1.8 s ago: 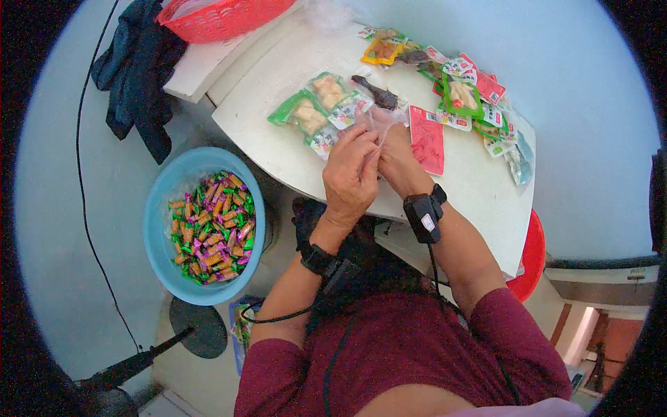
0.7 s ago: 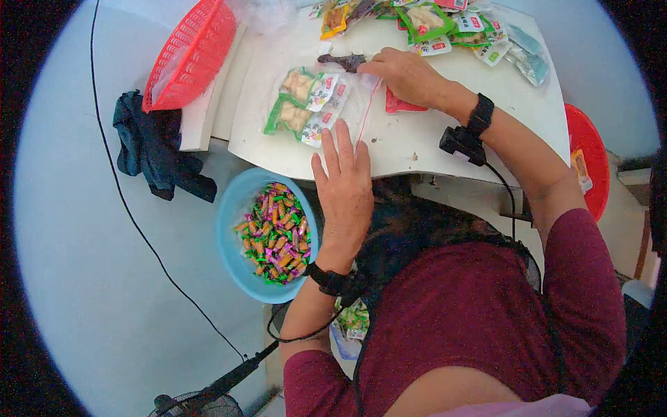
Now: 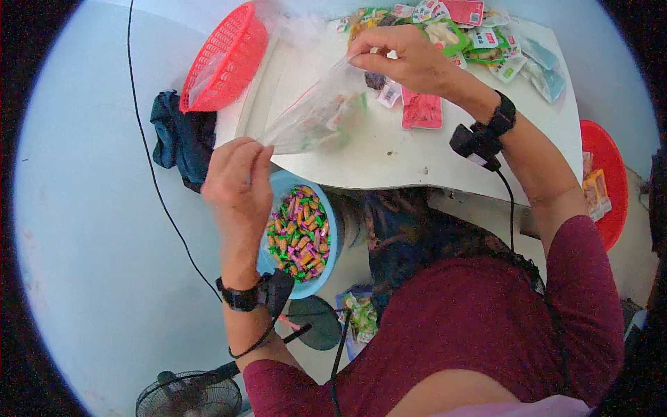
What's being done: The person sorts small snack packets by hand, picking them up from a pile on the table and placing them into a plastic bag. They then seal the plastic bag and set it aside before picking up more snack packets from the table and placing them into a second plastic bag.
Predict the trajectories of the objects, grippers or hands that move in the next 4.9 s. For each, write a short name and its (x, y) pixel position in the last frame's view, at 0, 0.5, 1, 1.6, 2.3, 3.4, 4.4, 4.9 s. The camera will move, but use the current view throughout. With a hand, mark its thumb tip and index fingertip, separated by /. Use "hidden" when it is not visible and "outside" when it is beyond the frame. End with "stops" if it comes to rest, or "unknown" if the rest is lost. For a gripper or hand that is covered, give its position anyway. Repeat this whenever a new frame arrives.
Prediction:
clear zip bag with green snack packets: (318, 117) (364, 120) (366, 118) (374, 113) (384, 109) (388, 130) (409, 179) (390, 187)
left hand: (263, 149)/(259, 145) (275, 154)/(268, 144) (284, 151)/(268, 123) (333, 93)/(317, 80) (337, 83)/(331, 89) (333, 116)/(325, 112) (393, 154)/(392, 144) (379, 155)/(381, 157)
right hand: (358, 62)/(359, 60) (382, 27)/(373, 40) (382, 24)/(374, 36) (382, 24)/(376, 36) (375, 38)/(374, 46) (382, 95)/(362, 80) (443, 198)/(427, 129) (430, 192)/(423, 167)

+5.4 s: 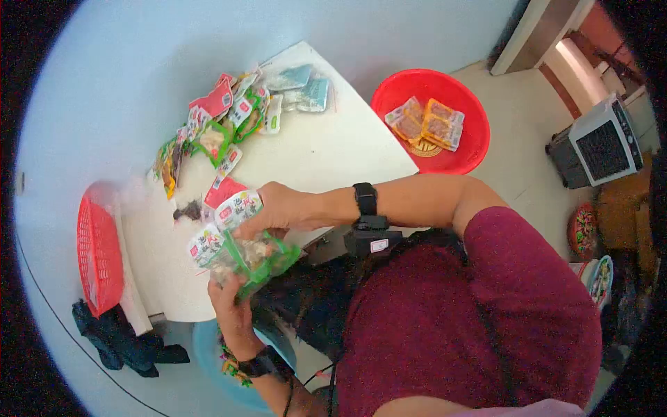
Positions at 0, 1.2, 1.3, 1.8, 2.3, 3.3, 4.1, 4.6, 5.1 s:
clear zip bag with green snack packets: (242, 246) (417, 141) (417, 142) (424, 135) hidden hidden hidden hidden hidden
clear zip bag with red seal: (132, 192) (132, 192) (132, 192) (132, 192) (132, 192) (132, 192) (135, 193) (126, 206) (200, 179)
left hand: (231, 274)/(227, 254) (278, 220)/(281, 215) (278, 219)/(282, 215) (280, 220)/(282, 216) (268, 228)/(274, 223) (180, 178)/(168, 179) (146, 197)/(144, 201) (117, 223)/(118, 214) (160, 221)/(161, 207)
right hand: (243, 239)/(242, 228) (423, 145)/(419, 144) (427, 149)/(423, 149) (430, 153)/(432, 151) (414, 84)/(419, 76) (234, 147)/(229, 121) (236, 142)/(225, 121) (235, 135)/(227, 120) (218, 146)/(205, 160)

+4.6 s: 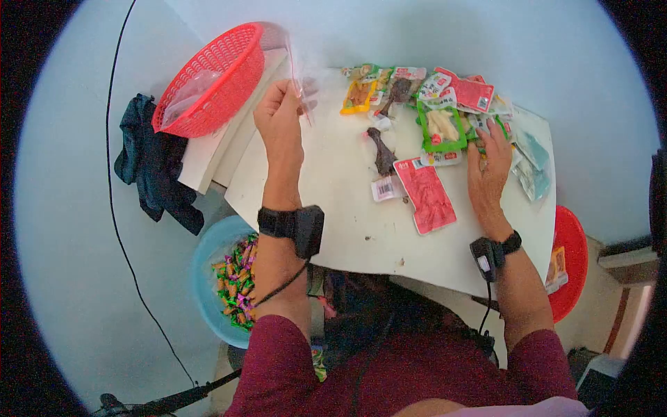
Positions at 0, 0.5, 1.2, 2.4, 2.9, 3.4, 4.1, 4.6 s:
clear zip bag with red seal: (304, 78) (422, 150) (412, 177) (406, 186) (402, 200) (357, 175) (302, 132) (295, 127)
left hand: (296, 88)/(304, 82) (395, 165)/(405, 151) (371, 188)/(392, 179) (377, 206)/(379, 201) (389, 219)/(389, 214) (313, 195)/(315, 186) (308, 162)/(300, 150) (344, 127)/(341, 121)
right hand: (473, 147)/(481, 131) (486, 161)/(453, 147) (494, 143)/(481, 129) (496, 146)/(486, 143) (498, 145)/(483, 149) (452, 195)/(444, 193) (463, 162)/(458, 166) (435, 185)/(438, 179)

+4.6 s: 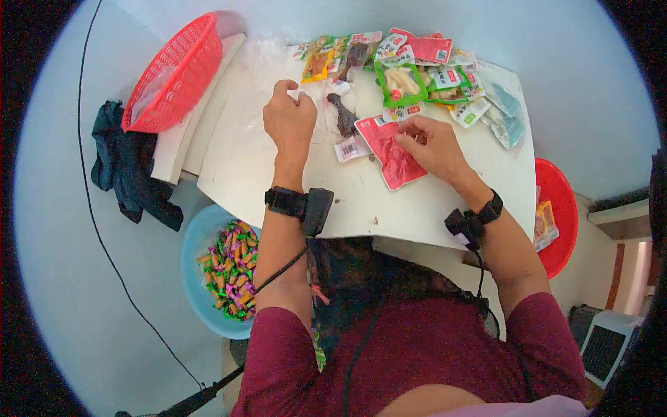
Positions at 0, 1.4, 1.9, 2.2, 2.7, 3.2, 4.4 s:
clear zip bag with red seal: (255, 104) (251, 110) (247, 111) (247, 114) (243, 116) (249, 113) (248, 114)
green-edged snack packet with white label: (315, 47) (298, 52) (292, 54) (290, 57) (309, 83) (383, 125) (383, 125)
yellow-edged snack packet: (318, 65) (318, 65) (318, 65) (318, 65) (318, 65) (318, 65) (341, 84)
left hand: (300, 94)/(297, 89) (292, 98)/(291, 94) (289, 98)/(288, 99) (289, 98)/(288, 96) (275, 98)/(275, 96) (286, 97)/(287, 95) (285, 91)/(285, 91)
right hand: (400, 139)/(403, 133) (315, 53)/(325, 41) (312, 61)/(322, 51) (303, 64)/(311, 57) (344, 72)/(334, 74) (374, 85)/(358, 82) (339, 53)/(338, 53)

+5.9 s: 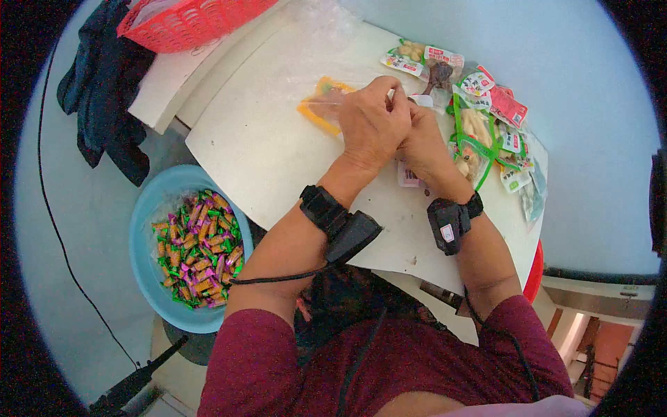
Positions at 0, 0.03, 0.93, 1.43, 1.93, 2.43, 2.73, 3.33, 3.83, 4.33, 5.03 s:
clear zip bag with red seal: (328, 92) (329, 92) (329, 94) (314, 116) (309, 119) (345, 121) (336, 119) (344, 124) (348, 117) (350, 118) (343, 115)
yellow-edged snack packet: (333, 106) (332, 107) (325, 114) (313, 140) (305, 142) (322, 147) (314, 146) stops
left hand: (399, 92)/(396, 90) (398, 91)/(396, 90) (368, 137)/(365, 124) (374, 151)/(374, 134) (364, 152)/(367, 133) (360, 155)/(363, 136) (364, 151)/(363, 140) (369, 148)/(368, 139) stops
right hand: (377, 123)/(374, 108) (377, 125)/(373, 110) (366, 130)/(364, 117) (364, 130)/(357, 120) (357, 140)/(349, 131) (419, 107)/(413, 102) (490, 106)/(491, 93) (492, 172)/(493, 162) (497, 162)/(496, 150) (531, 165)/(529, 167) (526, 174)/(528, 176)

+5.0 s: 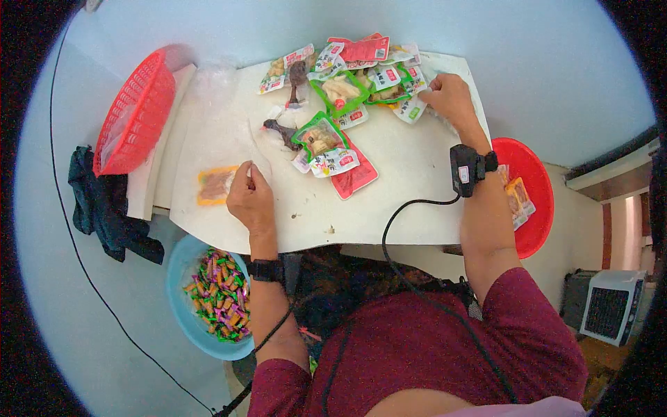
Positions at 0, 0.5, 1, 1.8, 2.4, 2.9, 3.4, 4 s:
clear zip bag with red seal: (221, 158) (232, 159) (236, 171) (226, 187) (217, 195) (217, 191) (221, 191) (231, 174)
yellow-edged snack packet: (220, 186) (229, 186) (237, 197) (230, 203) (220, 210) (221, 207) (220, 210) (224, 205)
yellow-edged snack packet: (425, 96) (447, 78) (456, 77) (320, 153) (263, 166) (249, 170) (248, 164) (236, 165)
left hand: (253, 168)/(248, 163) (263, 177)/(259, 171) (278, 189)/(274, 181) (270, 193)/(264, 184) (269, 199)/(255, 184) (264, 194)/(254, 183) (270, 195)/(261, 180) (272, 192)/(265, 176)
right hand: (424, 94)/(433, 93) (479, 64)/(479, 57) (489, 64)/(489, 54) (340, 113)/(332, 105) (287, 136)/(275, 136) (268, 166)/(259, 161) (267, 161)/(262, 155) (263, 170)/(258, 164)

